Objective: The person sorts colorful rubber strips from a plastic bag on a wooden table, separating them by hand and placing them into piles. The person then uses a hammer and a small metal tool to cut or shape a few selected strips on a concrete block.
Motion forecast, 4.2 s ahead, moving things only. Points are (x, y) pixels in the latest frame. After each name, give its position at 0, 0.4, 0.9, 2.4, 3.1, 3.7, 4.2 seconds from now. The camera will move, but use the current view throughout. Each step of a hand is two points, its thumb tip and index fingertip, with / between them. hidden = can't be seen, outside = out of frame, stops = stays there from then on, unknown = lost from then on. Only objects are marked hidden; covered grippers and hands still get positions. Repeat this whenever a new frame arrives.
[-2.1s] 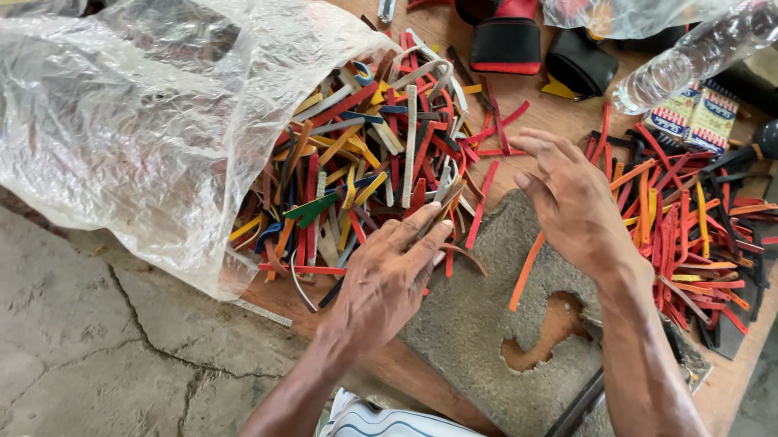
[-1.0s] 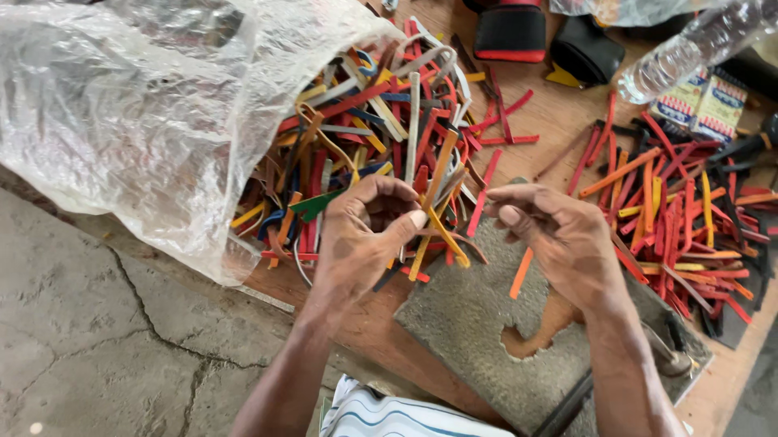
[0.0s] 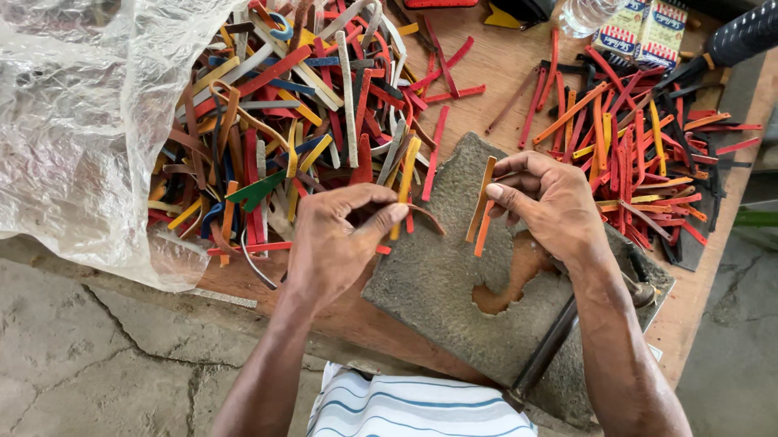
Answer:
straight yellow rubber strip: (405, 186) (431, 199) (432, 202) hidden hidden hidden hidden
orange rubber strip: (484, 228) (490, 214) (455, 216) stops
wide red rubber scrap: hidden hidden hidden (349, 175) (363, 168) stops
dark blue rubber strip: hidden hidden hidden (335, 138) (356, 134) stops
long wavy yellow rubber strip: hidden hidden hidden hidden hidden (360, 129) (380, 163)
short golden rubber strip: hidden hidden hidden (294, 143) (311, 121) (329, 99) (327, 110)
left hand: (399, 217)/(398, 206) (426, 224)/(426, 206) (425, 232)/(426, 218) (277, 171)/(262, 159) (307, 155)/(305, 141) (341, 149)/(339, 136) (325, 153)/(323, 141)
right hand: (492, 186)/(492, 170) (529, 166)/(524, 160) (440, 151)/(434, 140) (373, 173)/(372, 163) (387, 151)/(388, 140) (354, 149)/(353, 126) (400, 125)/(386, 96)

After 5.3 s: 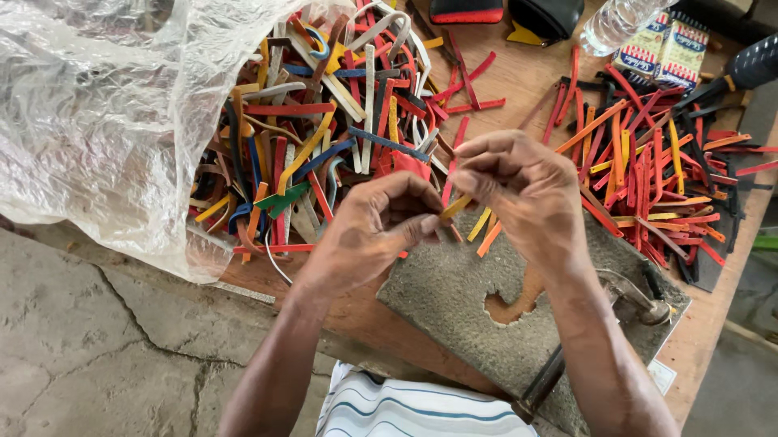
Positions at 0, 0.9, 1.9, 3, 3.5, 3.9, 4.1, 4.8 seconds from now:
orange rubber strip: (490, 238) (490, 238) (490, 238) (490, 238) (490, 238) (514, 218) (519, 217) (499, 219)
short golden rubber strip: (456, 206) (490, 206) (496, 211) (524, 222) (524, 225) (525, 213) (526, 214) (508, 187)
left hand: (443, 233)/(442, 213) (475, 224)/(472, 208) (473, 228)/(458, 224) (515, 251)/(508, 234) (514, 230)/(537, 216) (496, 221)/(527, 217) (495, 227)/(532, 222) (492, 231)/(505, 217)
right hand: (458, 181)/(460, 155) (514, 152)/(516, 138) (496, 163)/(496, 139) (541, 193)/(556, 178) (549, 176)/(558, 164) (559, 180)/(557, 161) (554, 175)/(558, 157) (523, 180)/(524, 152)

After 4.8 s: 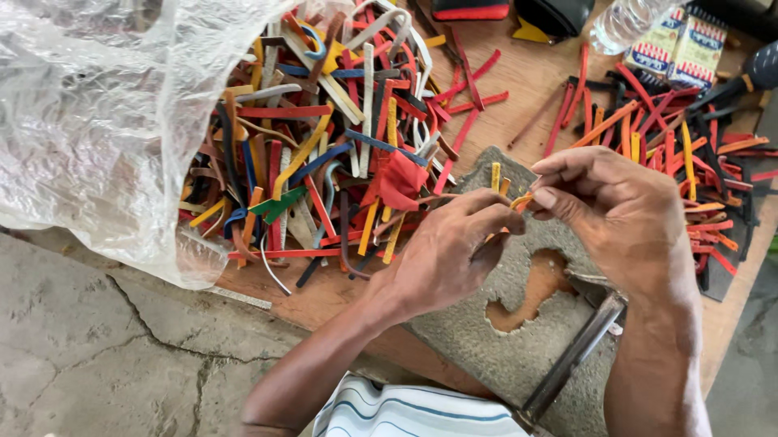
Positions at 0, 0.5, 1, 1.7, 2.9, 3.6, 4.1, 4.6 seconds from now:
heap of mixed-color rubber strips: (316, 140) (316, 140) (316, 140) (338, 146) (314, 157) (309, 147) stops
orange rubber strip: (506, 248) (475, 262) stops
short golden rubber strip: (521, 202) (412, 131) hidden hidden hidden hidden hidden hidden
curved blue rubber strip: hidden hidden hidden hidden (438, 126) (417, 160) (409, 166) (410, 171)
mustard rubber strip: hidden hidden hidden hidden (398, 133) (425, 185) (418, 179) (411, 173)
left hand: (504, 245)/(518, 232) (360, 194)/(365, 179) (333, 185)/(304, 129) (289, 186)/(232, 134) (316, 172)/(323, 150) (370, 185)/(353, 155) (364, 162)/(366, 154) (410, 191)/(407, 176)
right hand: (537, 195)/(539, 166) (427, 139)/(419, 105) (351, 112)/(366, 107) (321, 209)/(297, 155) (451, 141)/(427, 159) (476, 151)/(413, 158) (463, 145)/(418, 167) (425, 206)/(422, 172)

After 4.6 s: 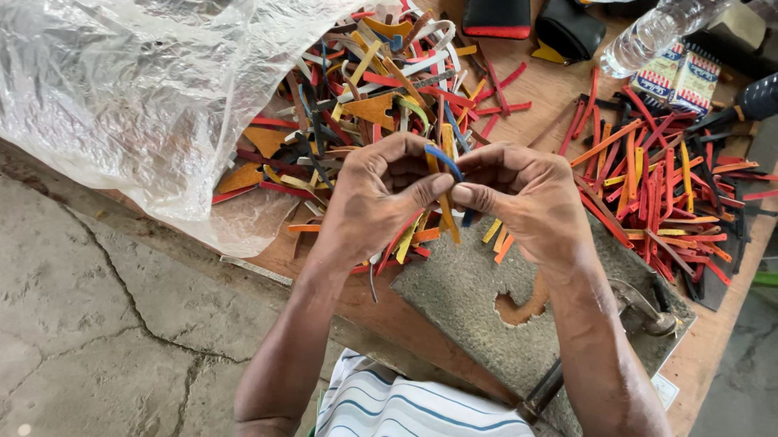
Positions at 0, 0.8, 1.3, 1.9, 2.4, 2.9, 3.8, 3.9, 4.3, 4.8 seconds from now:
curved blue rubber strip: (446, 163) (484, 185) (508, 200) stops
mustard rubber strip: (447, 164) (480, 182) (530, 197) (503, 223) hidden hidden hidden hidden hidden hidden
mustard rubber strip: (442, 200) (465, 218) (468, 204) (389, 160) (317, 123) stops
red rubber strip: hidden hidden hidden (413, 194) (410, 190) (438, 204) (494, 189) (531, 204) (535, 224) (523, 209)
thin curved brown rubber strip: hidden hidden hidden hidden hidden (405, 150) (437, 157) (436, 160) (437, 157) (422, 144)
left hand: (447, 180)/(443, 166) (468, 193)/(465, 177) (455, 173)/(454, 172) (368, 128)/(373, 124) (387, 155)/(368, 140) (367, 167)/(358, 136) (420, 175)/(421, 151) (415, 174)/(416, 155) (425, 182)/(427, 167) (374, 157)/(374, 138)
right hand: (459, 194)/(456, 164) (478, 212)/(479, 189) (523, 210)/(530, 192) (475, 202)/(473, 186) (423, 182)/(428, 143) (453, 195)/(450, 163) (499, 200)/(497, 181) (535, 210)/(533, 194) (541, 229)/(542, 216) (528, 218)/(531, 201)

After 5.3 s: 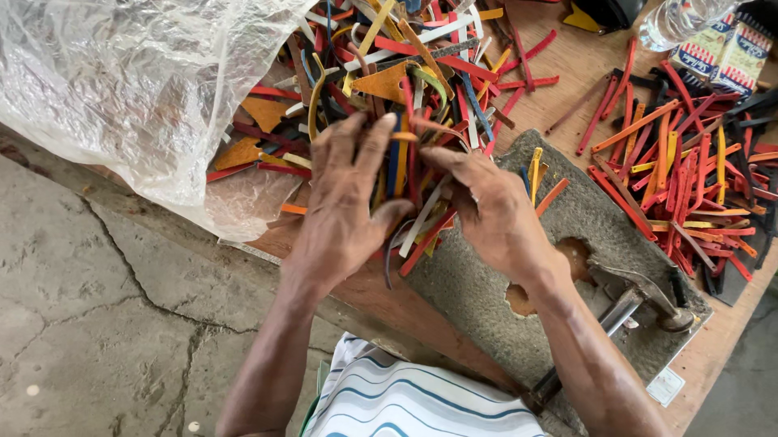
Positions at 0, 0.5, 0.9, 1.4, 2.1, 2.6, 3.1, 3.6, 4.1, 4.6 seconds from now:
heap of mixed-color rubber strips: (377, 115) (381, 128) (372, 135) (356, 130) (362, 134) (362, 134) (362, 134) (367, 141) (384, 134) (396, 140)
left hand: (400, 194)/(383, 119) (347, 135)/(326, 67) (411, 231)/(415, 200) (416, 243)/(404, 234) (340, 155)/(338, 138) (365, 173)/(355, 170) (371, 182)/(376, 175) (372, 154)/(374, 116) (348, 103)/(346, 75) (346, 91)/(386, 66)
right hand: (446, 189)/(425, 154) (447, 152)/(441, 114) (440, 159)/(411, 134) (428, 196)/(388, 164) (452, 225)/(417, 202) (460, 224)/(423, 203) (403, 185)/(392, 159) (399, 178)/(382, 98) (416, 185)/(399, 162) (430, 216)/(413, 183)

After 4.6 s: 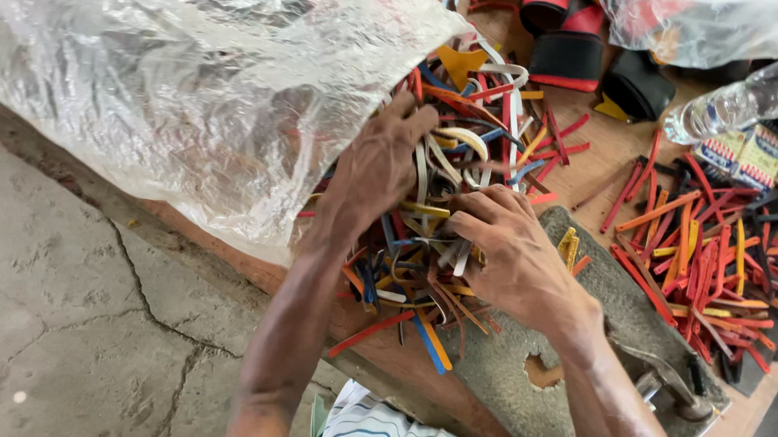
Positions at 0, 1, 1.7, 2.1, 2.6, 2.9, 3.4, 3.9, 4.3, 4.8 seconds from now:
heap of mixed-color rubber strips: (438, 188) (431, 198) (436, 190) (438, 187) (447, 188) (440, 187) (452, 174) stops
long crimson rubber strip: hidden hidden hidden (467, 194) (467, 194) (465, 229) (489, 214) (535, 201) (591, 258) (533, 245)
pair of yellow rubber strips: hidden hidden hidden hidden hidden (455, 220) (465, 210) (477, 173) (486, 188) (512, 188)
left hand: (390, 138)/(428, 120) (390, 170)/(380, 147) (455, 193)/(458, 161) (437, 226)/(432, 165) (437, 234)/(439, 175) (446, 258)/(446, 197) (464, 214)/(453, 187) (474, 189)/(469, 182) (486, 201)/(488, 180) (511, 219)/(510, 196)
right hand: (460, 260)/(448, 228) (484, 285)/(454, 245) (522, 230)/(531, 194) (544, 234)/(545, 202) (496, 199)/(494, 178) (489, 220)/(486, 191) (518, 202)/(524, 192) (592, 171)/(589, 166) (604, 178)/(596, 172) (526, 182)/(531, 161)

